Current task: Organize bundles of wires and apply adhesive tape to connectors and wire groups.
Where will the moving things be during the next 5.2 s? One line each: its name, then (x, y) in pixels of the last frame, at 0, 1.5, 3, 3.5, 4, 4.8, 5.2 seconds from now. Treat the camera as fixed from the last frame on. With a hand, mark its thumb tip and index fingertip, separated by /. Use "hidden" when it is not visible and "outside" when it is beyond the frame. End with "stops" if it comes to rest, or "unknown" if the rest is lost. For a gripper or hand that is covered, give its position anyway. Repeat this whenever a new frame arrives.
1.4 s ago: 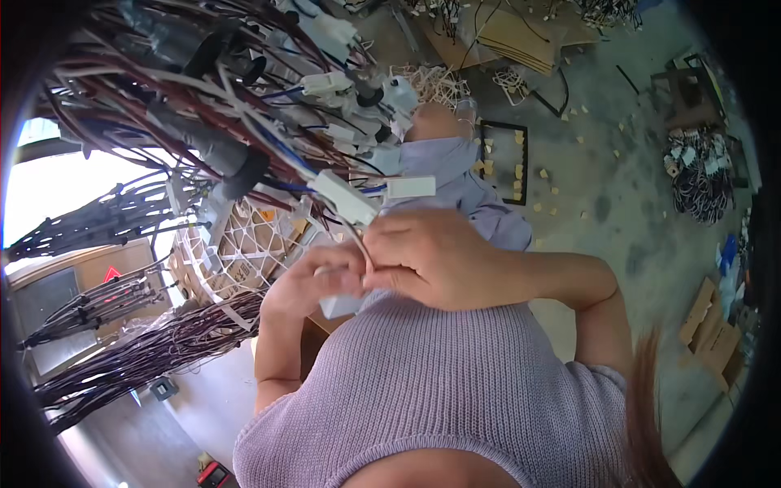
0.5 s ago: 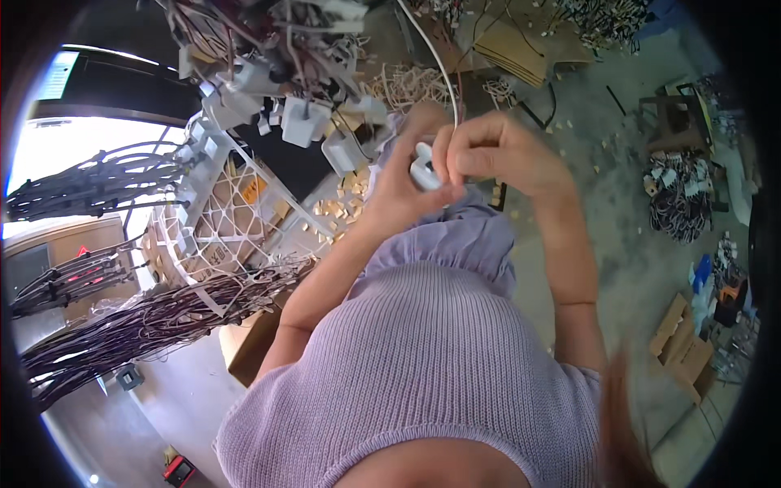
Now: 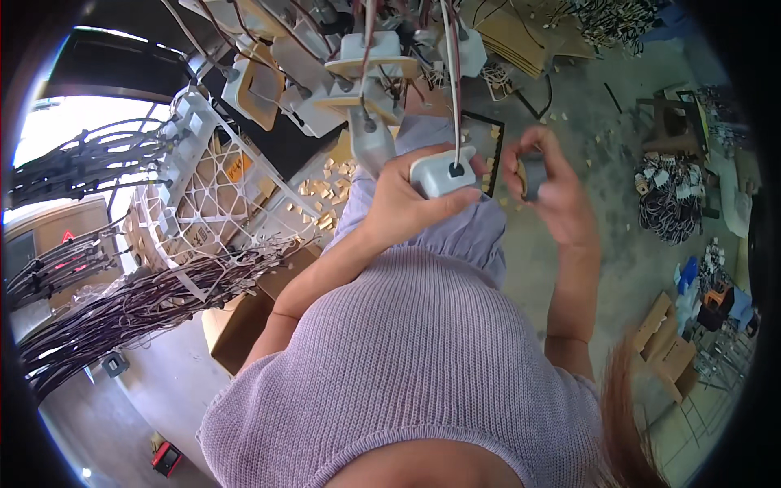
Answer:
gray tape roll: (528, 177) (456, 155) (486, 141) (462, 157) (421, 136) hidden hidden
wire with white box connector: (444, 174) (464, 227) (429, 195) (440, 204) (420, 165) (424, 218) (383, 240)
left hand: (472, 202)/(472, 171) (447, 248)/(505, 255) (426, 160)/(478, 200) (431, 138)/(479, 195) (439, 164)/(434, 134) (449, 179)/(456, 200) (387, 249)/(392, 245)
right hand: (543, 171)/(523, 152) (481, 182)/(455, 103) (484, 185)/(460, 145) (462, 171)/(449, 112) (468, 169)/(450, 134) (431, 141)/(433, 119) (409, 243)/(415, 233)

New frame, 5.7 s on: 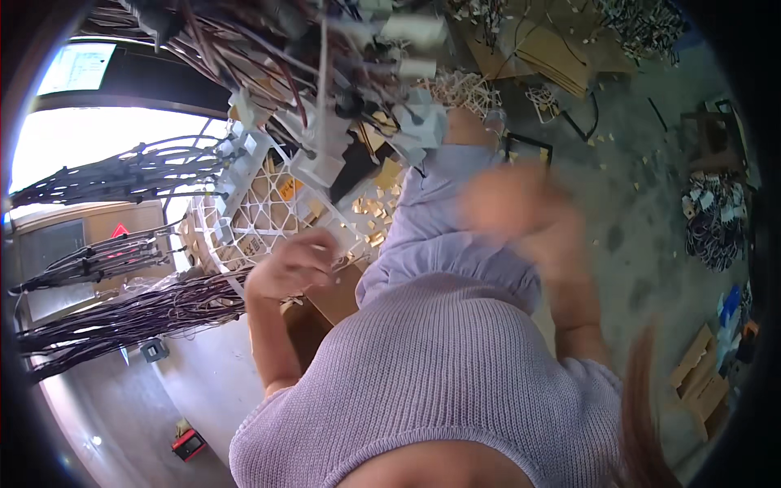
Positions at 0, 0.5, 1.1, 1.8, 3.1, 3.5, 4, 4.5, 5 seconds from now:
gray tape roll: hidden hidden hidden (452, 214) (492, 199) (412, 172) (425, 170) (435, 189) (457, 174)
wire with white box connector: hidden (329, 33) (329, 33) (366, 217) (443, 181) (450, 242) (407, 270) (417, 181) (407, 252)
multicolored wire bundle with connectors: (287, 67) (211, 67) (188, 80) (305, 131) stops
left hand: (325, 282)/(330, 275) (334, 155)/(345, 112) (255, 128)/(257, 112) (406, 215)/(388, 170) (471, 199)/(458, 139) (445, 265)/(514, 249) (397, 278)/(470, 308) (458, 193)/(442, 150) (395, 173)/(464, 242)
right hand: (484, 201)/(472, 212) (355, 224)/(362, 220) (335, 129)/(326, 123) (472, 173)/(450, 208) (496, 239)/(466, 171) (481, 193)/(452, 121) (472, 222)/(445, 212) (450, 246)/(449, 186) (462, 230)/(427, 171)

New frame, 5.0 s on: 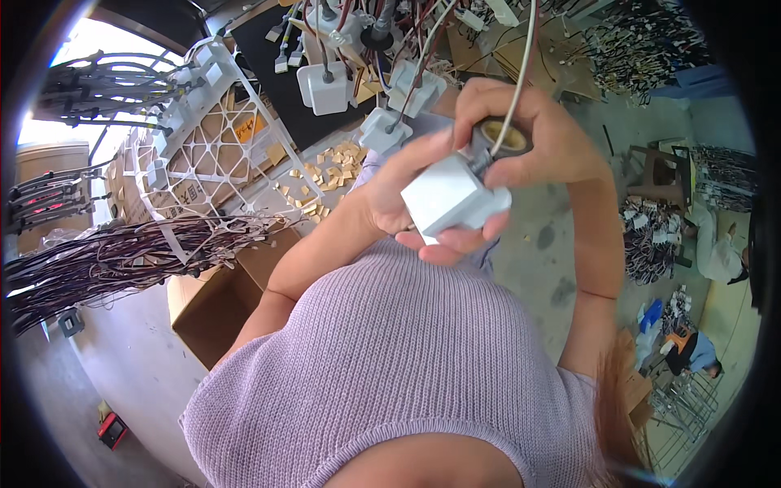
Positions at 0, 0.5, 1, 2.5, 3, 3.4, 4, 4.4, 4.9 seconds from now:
gray tape roll: (502, 135) (466, 129) (463, 126) (415, 135) hidden hidden hidden (631, 97) (594, 86)
wire with white box connector: (451, 199) (455, 187) (441, 149) (408, 198) (361, 243) (217, 107) hidden hidden hidden
wire with white box connector: hidden hidden hidden hidden outside outside (496, 96) (506, 86) (496, 77)
left hand: (445, 116)/(503, 199) (450, 113)/(495, 191) (474, 161)/(465, 129) (429, 152)/(440, 168) (342, 233)/(348, 237) (206, 99)/(209, 88) (565, 164)/(538, 65) (525, 120)/(548, 43) (502, 123)/(518, 34)
right hand: (499, 188)/(464, 126) (503, 167)/(477, 99) (492, 158)/(484, 96) (445, 158)/(441, 125) (414, 238)/(423, 225) (478, 16)/(474, 24) (593, 81)/(578, 81) (631, 116)/(626, 57) (575, 155)/(568, 48)

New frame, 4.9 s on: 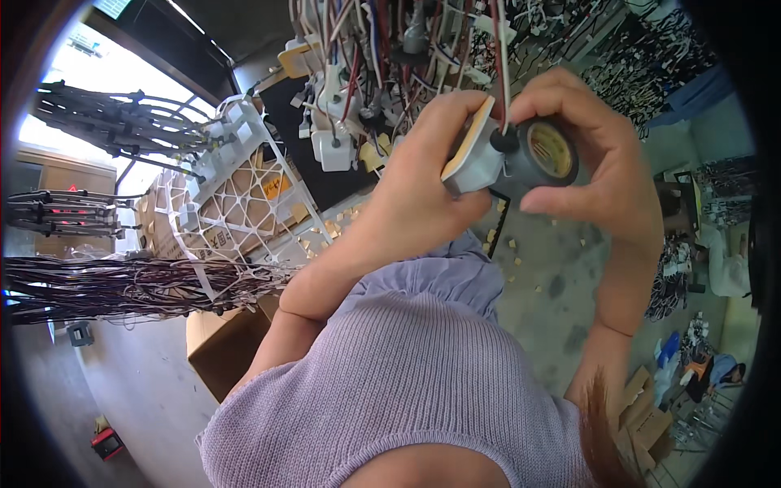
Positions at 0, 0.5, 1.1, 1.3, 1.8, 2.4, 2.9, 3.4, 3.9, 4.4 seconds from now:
gray tape roll: (544, 152) (552, 155) (433, 73) (449, 105) (477, 129) (528, 115) (506, 129) (477, 133) (526, 133) (534, 115)
wire with white box connector: (473, 152) (491, 161) (467, 154) (488, 205) (482, 231) (482, 160) (492, 210) (464, 164) (459, 167) (499, 178)
left hand: (478, 192)/(487, 114) (492, 201)/(504, 125) (482, 187)/(512, 140) (424, 224)/(531, 255) (414, 240)/(509, 305) (482, 196)/(511, 176) (459, 115)/(537, 199) (499, 161)/(491, 151) (478, 139)/(497, 177) (524, 194)/(493, 156)
right hand: (531, 214)/(522, 124) (539, 212)/(535, 122) (534, 167)/(511, 104) (488, 131)/(435, 49) (511, 178)/(495, 120) (532, 140)/(505, 122) (524, 190)/(482, 91) (541, 174)/(524, 104) (517, 155)/(510, 137) (490, 125)/(500, 96)

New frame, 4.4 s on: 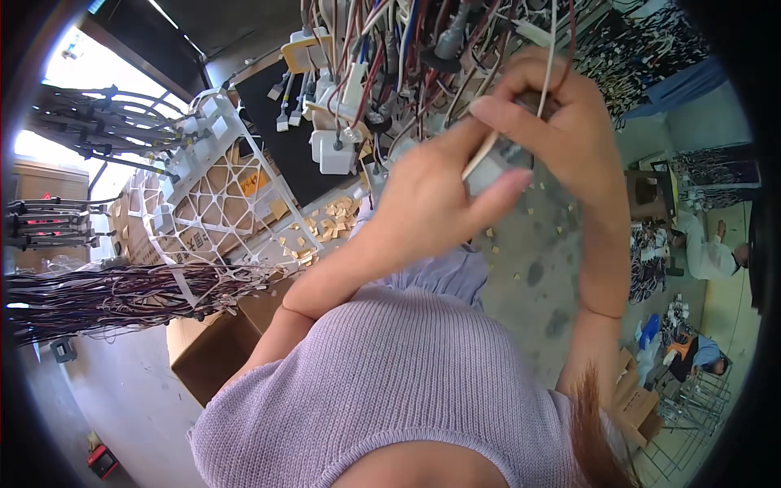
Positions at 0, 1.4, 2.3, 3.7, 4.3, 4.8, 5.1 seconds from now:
gray tape roll: (535, 107) (534, 173) (680, 181) hidden hidden hidden hidden
wire with white box connector: (492, 168) (459, 224) (590, 133) hidden hidden hidden hidden
multicolored wire bundle with connectors: (403, 61) (403, 61) (403, 61) (484, 4) outside (457, 19) (463, 23)
left hand: (522, 185)/(488, 147) (488, 246)/(504, 218) (388, 139)/(332, 69) (446, 188)/(415, 74) (495, 182)/(499, 141) (323, 33)/(359, 1) (342, 19)/outside
right hand: (491, 116)/(499, 88) (506, 208)/(497, 171) (725, 184)/(694, 169) (579, 100)/(566, 58) (566, 74)/(523, 35) (600, 107)/(596, 80) (612, 125)/(608, 97)

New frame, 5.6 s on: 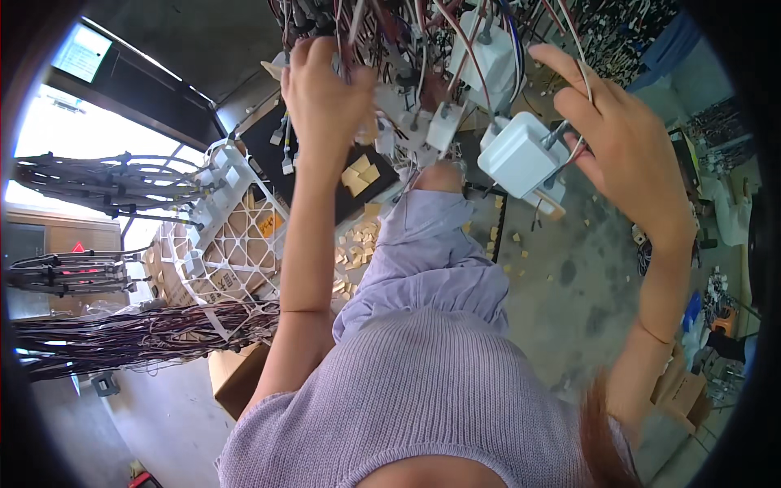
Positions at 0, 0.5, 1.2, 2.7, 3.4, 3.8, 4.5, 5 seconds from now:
gray tape roll: hidden hidden hidden hidden (288, 268) (333, 154) (368, 142) (281, 210)
multicolored wire bundle with connectors: (415, 55) (401, 90) (406, 111) (332, 87) (254, 81) stops
dark purple wire bundle: (140, 338) (140, 338) (140, 338) (140, 338) (140, 338) (140, 338) (64, 344) (79, 315)
left hand: (363, 71)/(341, 51) (271, 86)/(281, 82) (248, 30)/(206, 31) (239, 46)/(238, 3) (103, 304)/(90, 292) (120, 280)/(102, 276) unknown
right hand: (586, 135)/(586, 119) (590, 120)/(584, 95) (506, 122)/(490, 95) (358, 246)/(369, 236) (287, 287)/(277, 264) (311, 160)/(315, 143) (355, 146)/(360, 125) (273, 204)/(262, 212)

